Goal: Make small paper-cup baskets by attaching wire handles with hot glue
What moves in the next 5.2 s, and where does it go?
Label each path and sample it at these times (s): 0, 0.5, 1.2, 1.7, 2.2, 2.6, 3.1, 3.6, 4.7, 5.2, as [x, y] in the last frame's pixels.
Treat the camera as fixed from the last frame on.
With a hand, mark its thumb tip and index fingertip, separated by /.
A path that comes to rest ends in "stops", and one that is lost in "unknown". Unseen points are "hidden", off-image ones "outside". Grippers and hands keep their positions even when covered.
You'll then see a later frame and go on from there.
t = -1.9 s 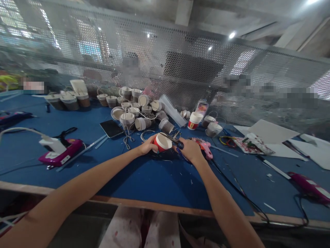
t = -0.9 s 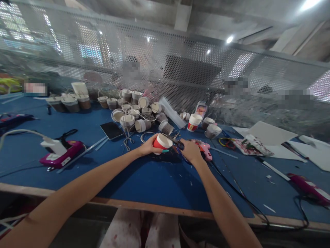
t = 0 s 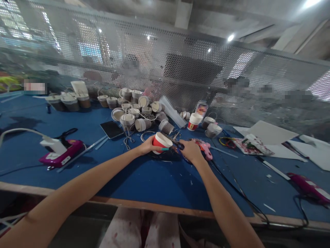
red and white paper cup: [162, 143] [162, 143] [162, 144] [162, 144] [162, 140] [162, 143] [162, 142] [160, 138] [157, 135] [161, 140]
blue-handled scissors: [176, 143] [177, 143] [177, 143] [176, 144] [179, 142] [177, 142] [177, 143] [184, 143] [185, 137] [186, 138]
left hand: [164, 149]/[165, 139] [164, 149]/[164, 137] [163, 151]/[164, 137] [162, 150]/[163, 137] [162, 149]/[164, 137] [164, 153]/[165, 137] [164, 153]/[165, 138] [160, 142]/[164, 136] [162, 142]/[160, 131] [165, 149]/[164, 136]
right hand: [174, 146]/[179, 146] [176, 146]/[180, 144] [176, 147]/[179, 146] [174, 146]/[179, 148] [177, 145]/[181, 144] [176, 146]/[180, 144] [175, 145]/[179, 146] [181, 139]/[184, 143] [183, 142]/[184, 146] unknown

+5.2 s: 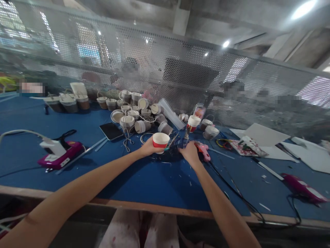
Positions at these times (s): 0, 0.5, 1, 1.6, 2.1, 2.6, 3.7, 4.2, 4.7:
red and white paper cup: [160, 142] [177, 181] [165, 147] [163, 142] [161, 141] stops
blue-handled scissors: [185, 140] [185, 140] [186, 142] [183, 145] [179, 148] stops
length of thin handle wire: [127, 143] [127, 143] [127, 143] [127, 143] [127, 143] [127, 143] [143, 118] [147, 118] [163, 119]
left hand: [165, 151]/[163, 137] [169, 199]/[184, 176] [166, 156]/[167, 142] [165, 151]/[161, 135] [139, 139]/[140, 131] [131, 135]/[137, 130] [131, 122]/[134, 110] unknown

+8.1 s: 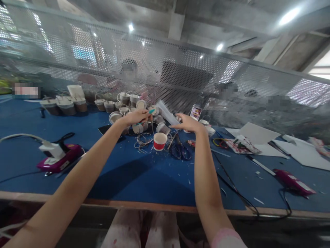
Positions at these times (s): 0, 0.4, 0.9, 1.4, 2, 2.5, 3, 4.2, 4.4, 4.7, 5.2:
red and white paper cup: [160, 141] [160, 141] [160, 141] [160, 141] [159, 145] [160, 146] [160, 146] [159, 146] [159, 146] [157, 142] [149, 133]
pink hot glue gun: [192, 143] [192, 143] [195, 145] [198, 146] [186, 136] [180, 138] [180, 138] [181, 138] [182, 138] [186, 136] [203, 146]
length of thin handle wire: [153, 125] [165, 121] [170, 151] [173, 159] stops
left hand: [153, 113]/[149, 121] [159, 113]/[159, 122] [157, 158]/[155, 153] [161, 147]/[155, 129] [162, 147]/[158, 141] [163, 148]/[160, 141] [163, 147]/[160, 141] [162, 147]/[159, 141] [162, 147]/[157, 141] [161, 146]/[154, 136] [154, 137]/[147, 129]

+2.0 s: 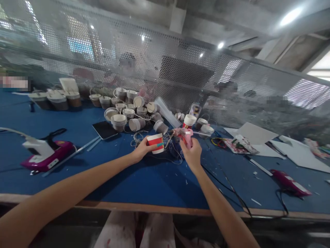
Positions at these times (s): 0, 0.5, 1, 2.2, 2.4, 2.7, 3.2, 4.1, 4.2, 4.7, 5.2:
red and white paper cup: [156, 143] [157, 144] [157, 145] [156, 144] [156, 144] [154, 141] [147, 130] [149, 133] [152, 137] [158, 146] [158, 145]
pink hot glue gun: [185, 135] [179, 137] [178, 137] [180, 136] [180, 136] [185, 135] [202, 145] [206, 150] stops
length of thin handle wire: [173, 158] [173, 158] [173, 158] [173, 158] [173, 158] [173, 158] [173, 158] [164, 151] [168, 150] stops
left hand: [159, 145]/[155, 139] [160, 146]/[157, 139] [160, 146]/[157, 139] [159, 145]/[156, 139] [160, 146]/[155, 139] [158, 145]/[151, 134] [151, 135]/[144, 126] [151, 135]/[143, 126] [154, 139]/[145, 126] [158, 148]/[158, 134] [156, 144]/[159, 134]
right hand: [182, 140]/[187, 143] [175, 143]/[181, 143] [175, 143]/[181, 143] [178, 143]/[182, 142] [179, 143]/[182, 141] [184, 141]/[189, 139] [199, 146]/[210, 144] [160, 142]/[159, 147] [167, 138]/[165, 142] stops

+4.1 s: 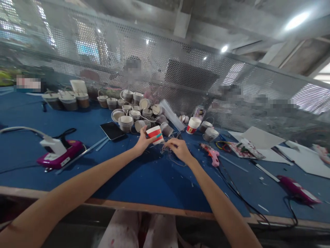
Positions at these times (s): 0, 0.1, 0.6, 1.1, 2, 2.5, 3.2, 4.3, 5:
red and white paper cup: [155, 135] [158, 139] [164, 148] stops
length of thin handle wire: [171, 153] [175, 152] stops
left hand: [157, 136]/[149, 127] [160, 141]/[151, 127] [164, 150]/[164, 136] [163, 146]/[165, 136] [158, 139]/[163, 135] [159, 140]/[163, 135] [159, 143]/[161, 133] stops
right hand: [166, 144]/[165, 148] [173, 140]/[171, 144] [175, 138]/[175, 145] [173, 139]/[173, 146] [173, 140]/[172, 147] [172, 140]/[172, 147] [172, 139]/[172, 146] [173, 138]/[173, 145] [175, 137]/[173, 144]

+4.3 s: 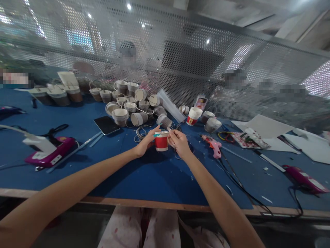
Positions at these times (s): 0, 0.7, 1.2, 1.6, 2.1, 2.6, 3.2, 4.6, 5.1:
red and white paper cup: [161, 141] [161, 141] [161, 142] [161, 142] [161, 142] [161, 142] [161, 142] [157, 135] [155, 133]
pink hot glue gun: [214, 145] [214, 145] [214, 145] [214, 145] [214, 145] [214, 145] [214, 145] [214, 145] [207, 136]
left hand: [156, 135]/[160, 126] [157, 136]/[161, 127] [156, 136]/[161, 127] [156, 135]/[160, 127] [156, 135]/[160, 127] [156, 135]/[160, 128] [156, 137]/[161, 128] [160, 142]/[155, 124] [159, 139]/[155, 128]
right hand: [170, 131]/[170, 139] [173, 130]/[171, 137] [165, 139]/[170, 138] [166, 137]/[170, 138] [165, 139]/[170, 137] [166, 137]/[171, 138] [168, 135]/[170, 139] [176, 129]/[176, 134] unknown

